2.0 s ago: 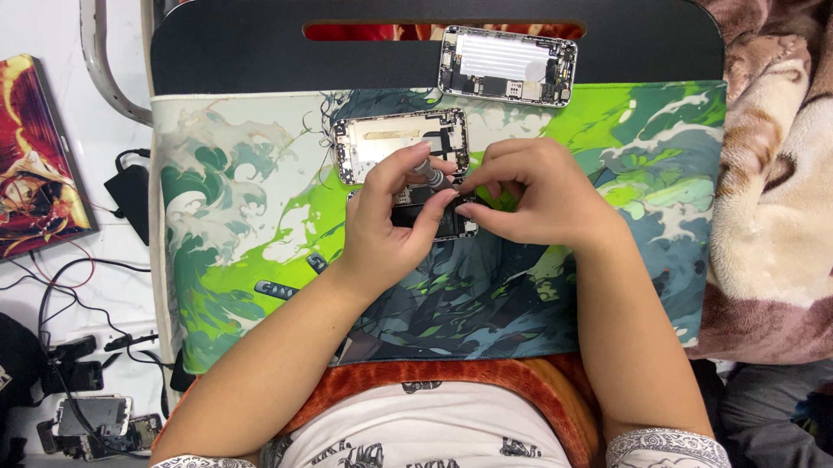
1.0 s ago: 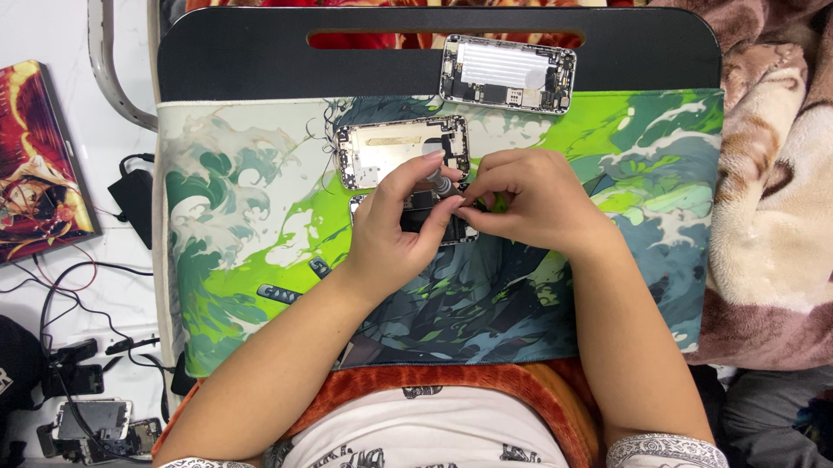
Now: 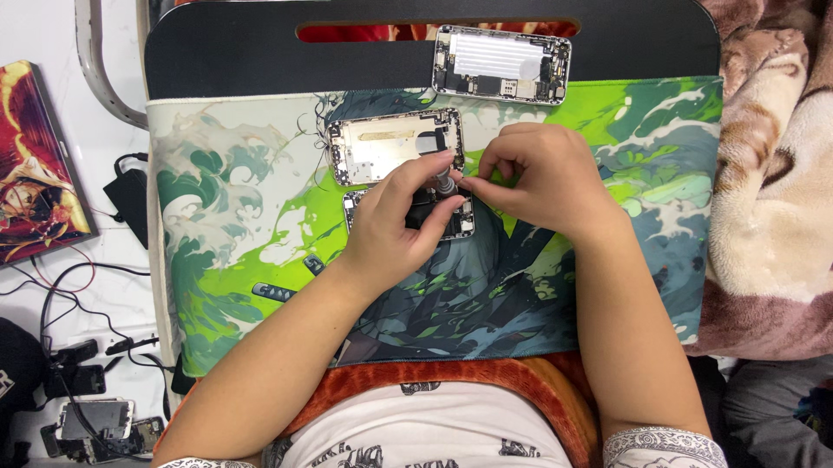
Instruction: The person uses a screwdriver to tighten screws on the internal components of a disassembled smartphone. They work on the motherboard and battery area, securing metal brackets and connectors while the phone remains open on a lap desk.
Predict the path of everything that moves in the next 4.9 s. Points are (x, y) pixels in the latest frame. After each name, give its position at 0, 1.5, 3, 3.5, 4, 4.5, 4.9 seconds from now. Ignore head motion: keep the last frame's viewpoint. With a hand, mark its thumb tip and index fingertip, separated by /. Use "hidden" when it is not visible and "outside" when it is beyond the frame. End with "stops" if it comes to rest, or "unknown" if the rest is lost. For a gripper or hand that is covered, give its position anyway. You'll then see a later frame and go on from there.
small grey precision screwdriver: (445, 183) (456, 203) hidden hidden (346, 108) (377, 119) (403, 143)
left hand: (460, 202)/(445, 154) (468, 215)/(468, 182) (459, 226)/(468, 232) (464, 227)/(483, 195) (363, 130)/(317, 84) (391, 136)/(359, 92) (416, 160)/(384, 114)
right hand: (467, 183)/(490, 177) (478, 182)/(488, 176) (469, 186)/(486, 175) (478, 187)/(485, 168) (466, 179)/(487, 173) (448, 167)/(450, 156) (437, 167)/(442, 159)

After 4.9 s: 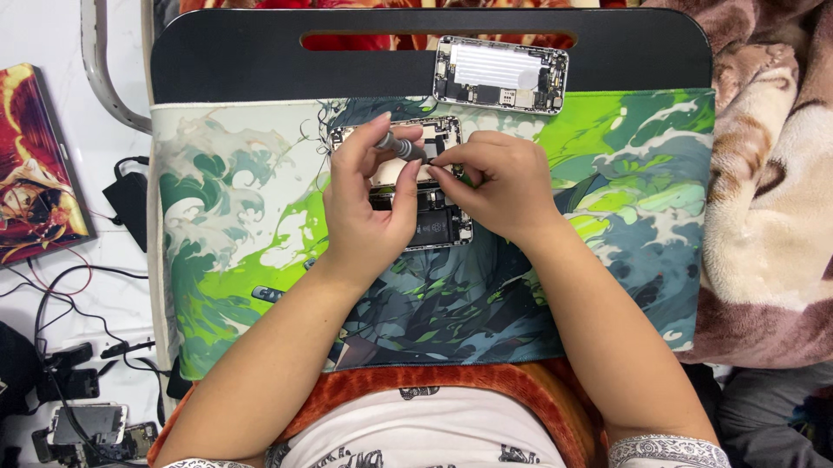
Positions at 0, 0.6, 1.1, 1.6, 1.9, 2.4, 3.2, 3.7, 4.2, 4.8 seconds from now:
small grey precision screwdriver: (404, 148) (406, 150) (403, 148) (409, 151) (411, 153) (356, 159) (384, 175) (394, 188) (390, 175) (384, 158)
left hand: (416, 165)/(385, 120) (417, 167)/(389, 124) (416, 167)/(383, 124) (422, 169)/(397, 123) (424, 170)/(403, 126) (373, 179)/(331, 137) (394, 189)/(376, 146) (395, 191)/(398, 184) (403, 205)/(404, 189) (394, 176)/(392, 124)
right hand: (436, 172)/(441, 164) (440, 180)/(444, 161) (440, 177)/(445, 167) (443, 177)/(448, 167) (444, 177)/(447, 168) (452, 193)/(477, 179) (449, 199)/(480, 187) (449, 198)/(478, 187) (451, 196)/(478, 184) (436, 196)/(466, 180)

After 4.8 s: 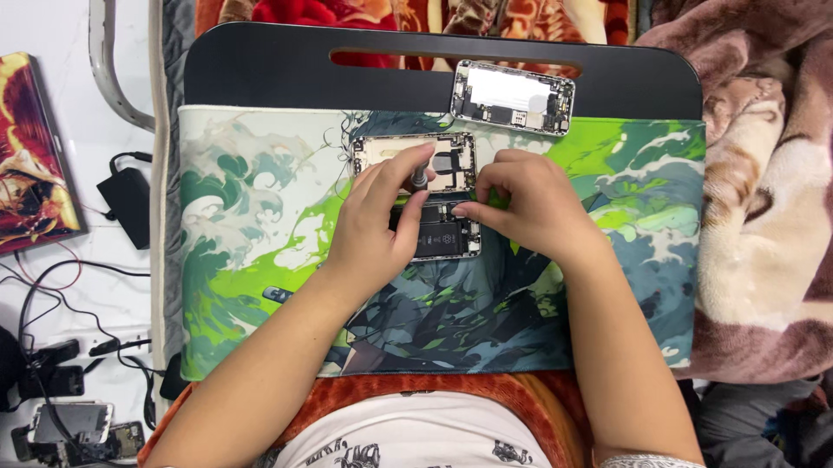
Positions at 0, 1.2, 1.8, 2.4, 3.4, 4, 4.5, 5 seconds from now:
small grey precision screwdriver: (419, 178) (188, 275) (180, 287) (178, 292) (178, 291) (176, 291) (179, 291) (184, 294)
black lap desk with green illustrated mat: (441, 202) (450, 211) (445, 219) (439, 219) (442, 216) (442, 213) (446, 213) (452, 221)
left hand: (425, 194)/(432, 148) (222, 263)/(204, 264) (215, 268)/(210, 271) (211, 272)/(208, 268) (210, 270)/(207, 265) (209, 269)/(202, 264) (213, 270)/(207, 265) (217, 271)/(195, 265)
right hand: (457, 215)/(487, 202) (667, 290)/(712, 252) (669, 298)/(669, 281) (618, 313)/(624, 301) (623, 289)/(629, 276) (592, 297)/(597, 284) (585, 299)/(590, 286) (577, 291)/(580, 278)

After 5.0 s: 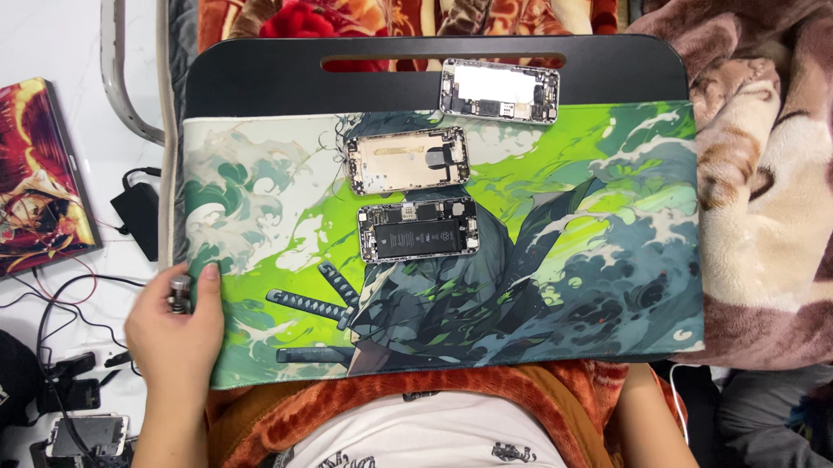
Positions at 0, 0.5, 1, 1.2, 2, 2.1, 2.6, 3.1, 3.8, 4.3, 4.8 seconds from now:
small grey precision screwdriver: (180, 292) (444, 406) (449, 353) (394, 262) (388, 224) (398, 180) (396, 164) (401, 170) (394, 170) (393, 170) (408, 188)
black lap desk with green illustrated mat: (442, 205) (449, 193) (443, 199) (437, 203) (443, 188) stops
left hand: (211, 268)/(189, 264) (432, 409)/(441, 398) (462, 392)/(455, 353) (389, 302)/(399, 223) (395, 240)/(375, 198) (405, 209)/(385, 160) (409, 184)/(384, 131) (413, 190)/(394, 141) (407, 189)/(385, 136) (406, 189)/(383, 137) (411, 202)/(407, 160)
right hand: (574, 273)/(577, 260) (580, 285)/(583, 272) (581, 300)/(582, 287) (611, 324)/(609, 309) (467, 237)/(463, 170) (462, 267)/(449, 172) (450, 256)/(448, 186) (450, 263)/(447, 190) stops

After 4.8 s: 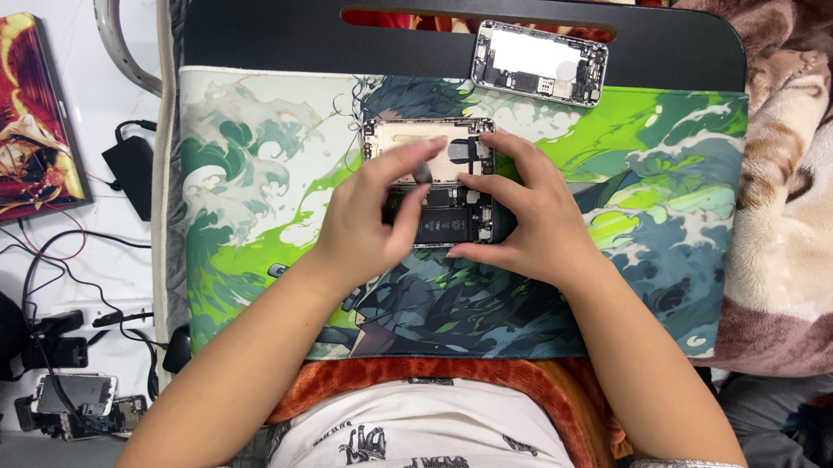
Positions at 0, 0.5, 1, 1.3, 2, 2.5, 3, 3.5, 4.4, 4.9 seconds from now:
small grey precision screwdriver: (422, 173) (426, 174) (430, 174) (444, 167) (451, 170) (455, 171) (450, 167) (448, 165) (456, 177) (461, 183)
left hand: (424, 187)/(424, 142) (411, 217)/(456, 177) (438, 194)/(415, 147) (446, 183)/(436, 137) (443, 216)/(491, 184) (455, 190)/(467, 146) (453, 187)/(454, 135) (453, 186)/(453, 137) (459, 198)/(483, 170) (456, 191)/(474, 163)
right hand: (457, 256)/(461, 176) (456, 255)/(463, 178) (450, 211)/(456, 186) (516, 165)/(525, 177) (493, 195)/(501, 190) (489, 197)/(497, 190) (475, 201)/(481, 194) stops

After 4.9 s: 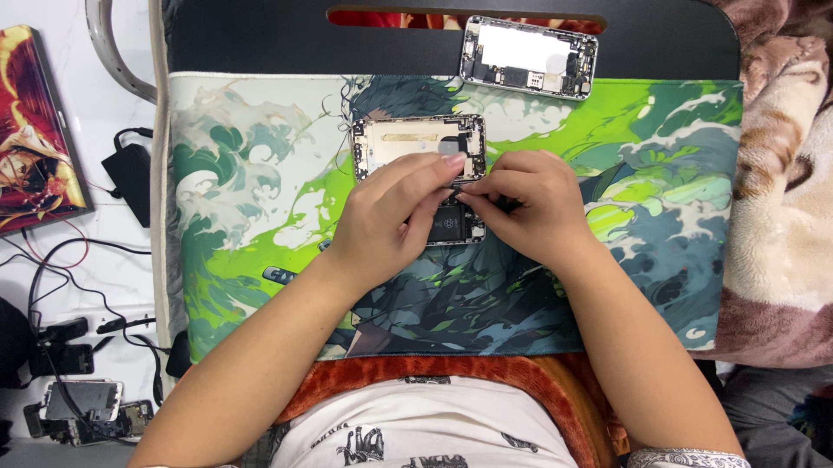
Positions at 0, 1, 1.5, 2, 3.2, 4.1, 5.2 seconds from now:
small grey precision screwdriver: (450, 181) (428, 168) (455, 184) hidden (448, 180) (473, 183) hidden
left hand: (446, 189)/(461, 160) (445, 190)/(418, 146) (459, 201)/(460, 162) (425, 240)/(481, 203) (454, 197)/(448, 160) (476, 200)/(474, 159) (468, 227)/(508, 194)
right hand: (467, 199)/(478, 194) (480, 185)/(480, 178) (479, 201)/(489, 192) (486, 200)/(490, 191) (476, 202)/(475, 192) (500, 179)/(501, 169) (496, 194)/(513, 185)

